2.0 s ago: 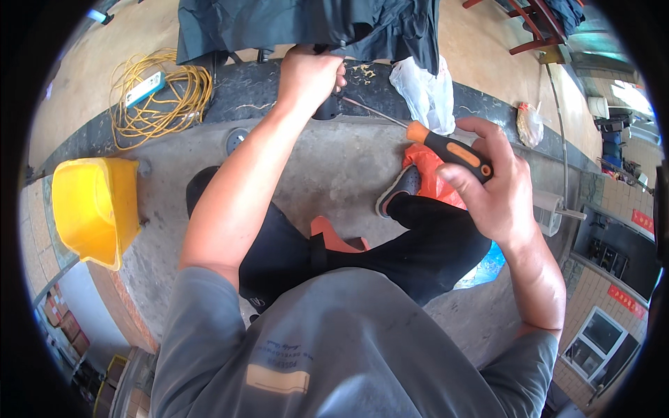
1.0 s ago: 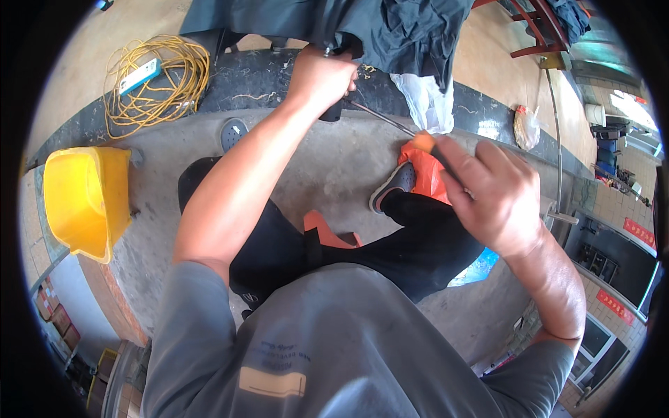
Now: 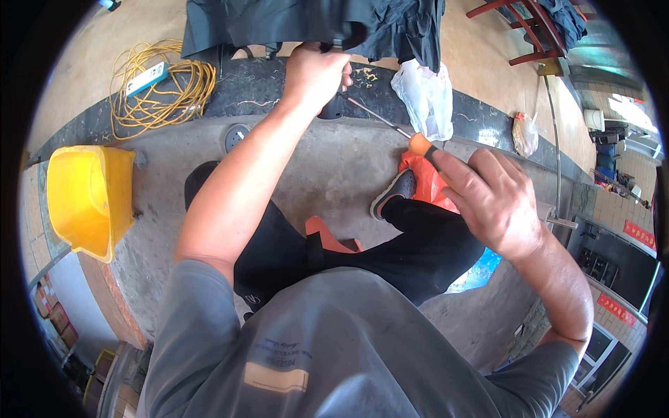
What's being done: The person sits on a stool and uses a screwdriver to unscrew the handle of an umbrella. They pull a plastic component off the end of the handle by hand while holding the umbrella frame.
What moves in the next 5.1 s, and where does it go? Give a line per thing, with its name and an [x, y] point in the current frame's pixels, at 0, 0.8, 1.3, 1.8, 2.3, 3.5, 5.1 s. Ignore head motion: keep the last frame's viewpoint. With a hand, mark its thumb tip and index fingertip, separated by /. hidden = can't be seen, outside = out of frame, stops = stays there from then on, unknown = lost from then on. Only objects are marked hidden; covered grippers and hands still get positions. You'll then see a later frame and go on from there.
black folding umbrella: [324, 23] [330, 20] [336, 30] [328, 24] [333, 24] [341, 30] [337, 38]
orange and black screwdriver: [420, 144] [429, 134] [417, 154] [420, 152] [416, 140] [429, 149] [422, 160]
left hand: [348, 53]/[345, 58] [351, 52]/[349, 60] [351, 58]/[349, 66] [351, 60]/[348, 68] [348, 57]/[348, 69] [358, 76]/[356, 86] [358, 80]/[356, 83]
right hand: [454, 190]/[444, 154] [458, 162]/[462, 135] [457, 190]/[442, 161] [453, 160]/[435, 168] [462, 173]/[440, 141] [476, 152]/[449, 154] [447, 171]/[436, 158]

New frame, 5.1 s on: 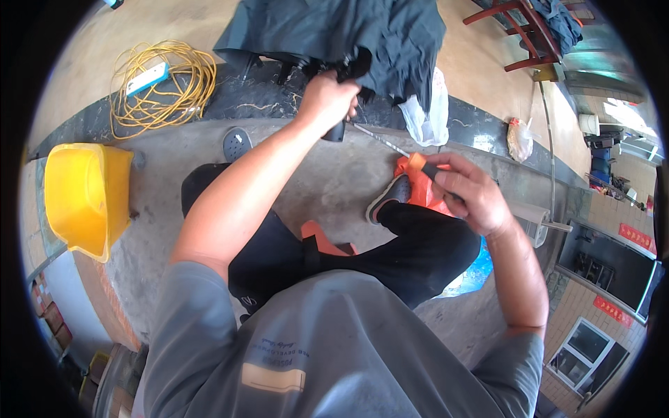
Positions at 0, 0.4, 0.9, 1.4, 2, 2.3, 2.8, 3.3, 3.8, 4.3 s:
black folding umbrella: [337, 44] [330, 137] [334, 147] [333, 183] [340, 174] [343, 172] [347, 163] [350, 140] [346, 135] [369, 138]
orange and black screwdriver: [417, 162] [376, 224] [375, 237] [374, 271] [378, 270] [382, 252] [386, 248] [396, 230] [394, 220] [390, 244]
left hand: [355, 84]/[353, 88] [337, 162]/[330, 170] [336, 186]/[326, 188] [330, 228]/[322, 230] [338, 215]/[331, 216] [337, 211]/[330, 212] [344, 197]/[336, 197] [349, 174]/[342, 176] [347, 166]/[339, 167] [359, 170]/[353, 168]
right hand: [441, 173]/[431, 161] [396, 237]/[383, 223] [390, 242]/[379, 240] [389, 284]/[382, 263] [399, 274]/[381, 272] [403, 269]/[393, 244] [411, 259]/[398, 247] [433, 225]/[407, 233] [410, 243]/[413, 214] [415, 252]/[396, 245]

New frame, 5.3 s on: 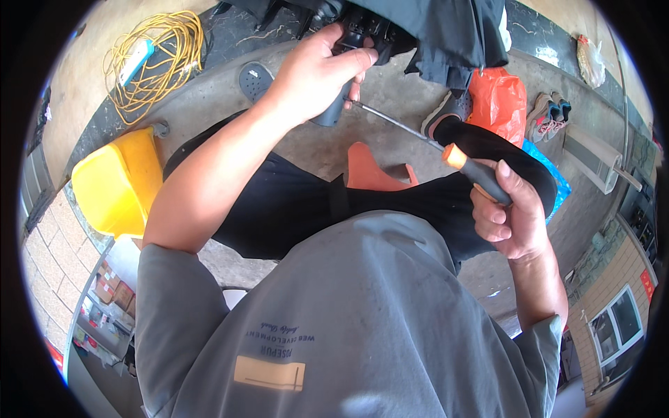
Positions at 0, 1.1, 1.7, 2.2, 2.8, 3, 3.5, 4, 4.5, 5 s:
black folding umbrella: [376, 17] [384, 15] [371, 8] outside outside outside outside outside outside outside
orange and black screwdriver: [454, 157] [463, 161] [469, 152] [473, 135] [465, 107] [446, 103] [404, 136] [387, 134] [392, 145] [392, 146]
left hand: [371, 57]/[370, 50] [378, 61]/[375, 62] [380, 53]/[376, 48] [375, 41]/[370, 40] [377, 44]/[372, 43] [388, 44]/[383, 42] [380, 18]/[376, 23] [386, 16]/[380, 19] [382, 23]/[359, 23] [387, 30]/[363, 28]
right hand: [508, 163]/[466, 165] [496, 195]/[488, 162] [513, 172]/[487, 161] [520, 158]/[494, 147] [508, 133]/[477, 140] [483, 135]/[473, 118] [448, 86]/[452, 104] [409, 51]/[397, 69] [388, 65]/[382, 83] [382, 74]/[379, 89]

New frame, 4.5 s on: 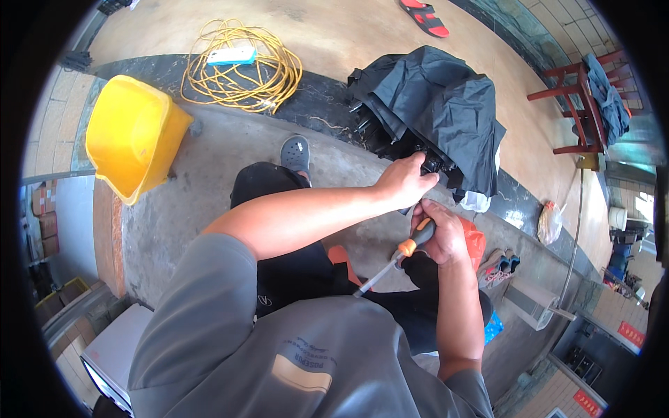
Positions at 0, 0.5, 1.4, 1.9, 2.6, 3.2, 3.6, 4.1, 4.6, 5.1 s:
black folding umbrella: [431, 119] [438, 128] [433, 136] [434, 141] [432, 141] [432, 143] [434, 138] [432, 135] [437, 141] [439, 165]
orange and black screwdriver: [407, 248] [406, 248] [433, 264] [460, 244] [457, 243] [460, 243] [467, 239] [465, 238] [456, 253] [448, 269]
left hand: [435, 177]/[419, 169] [434, 181]/[419, 172] [432, 170]/[424, 172] [428, 176]/[420, 176] [427, 179]/[420, 178] [424, 184]/[416, 183] [430, 179]/[423, 178] [429, 176]/[421, 173] [429, 184]/[421, 183] [430, 202]/[421, 202]
right hand: [426, 201]/[418, 210] [419, 205]/[413, 212] [457, 268]/[449, 270] [480, 253]/[481, 254] [475, 255]/[479, 251] [468, 265]/[478, 246] [494, 251]/[490, 246] [477, 256]/[489, 247] [478, 270]/[466, 260] [456, 293]/[460, 268]

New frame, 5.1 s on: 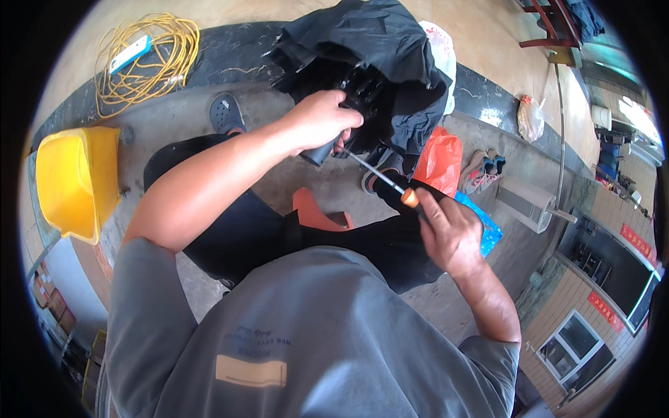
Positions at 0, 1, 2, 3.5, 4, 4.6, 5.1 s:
black folding umbrella: [364, 71] [354, 51] [349, 47] [351, 45] [346, 54] [346, 63] [347, 62]
orange and black screwdriver: [410, 198] [420, 176] [424, 170] [416, 170] [424, 158] [425, 162] [431, 160]
left hand: [363, 119]/[353, 122] [356, 98]/[348, 100] [355, 94]/[349, 96] [357, 91]/[351, 90] [354, 93]/[347, 94] [354, 102]/[347, 104] [359, 106]/[352, 108]
right hand: [428, 224]/[424, 193] [446, 206]/[446, 176] [466, 176]/[445, 174] [455, 174]/[427, 179] [451, 181]/[447, 154] [451, 183]/[447, 157] [457, 182]/[452, 159]

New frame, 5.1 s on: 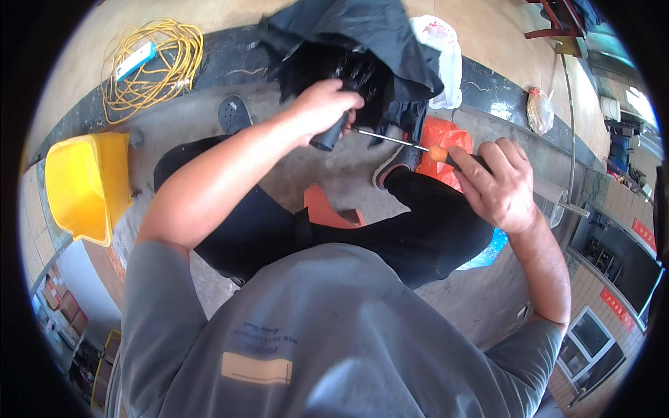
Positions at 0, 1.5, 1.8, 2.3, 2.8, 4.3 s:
black folding umbrella: [351, 59] [343, 31] [343, 28] [335, 20] [342, 25] outside
orange and black screwdriver: [438, 154] [393, 108] [364, 106] [358, 93] [362, 105] [391, 82]
left hand: [365, 102]/[358, 104] [362, 68]/[354, 80] [357, 67]/[349, 81] [347, 64]/[342, 73] [354, 59]/[353, 69] [261, 5]/[267, 17]
right hand: [465, 176]/[459, 152] [364, 110]/[371, 124] [349, 106]/[356, 113] [344, 103]/[352, 106] [348, 97]/[355, 93] [377, 82]/[380, 87]

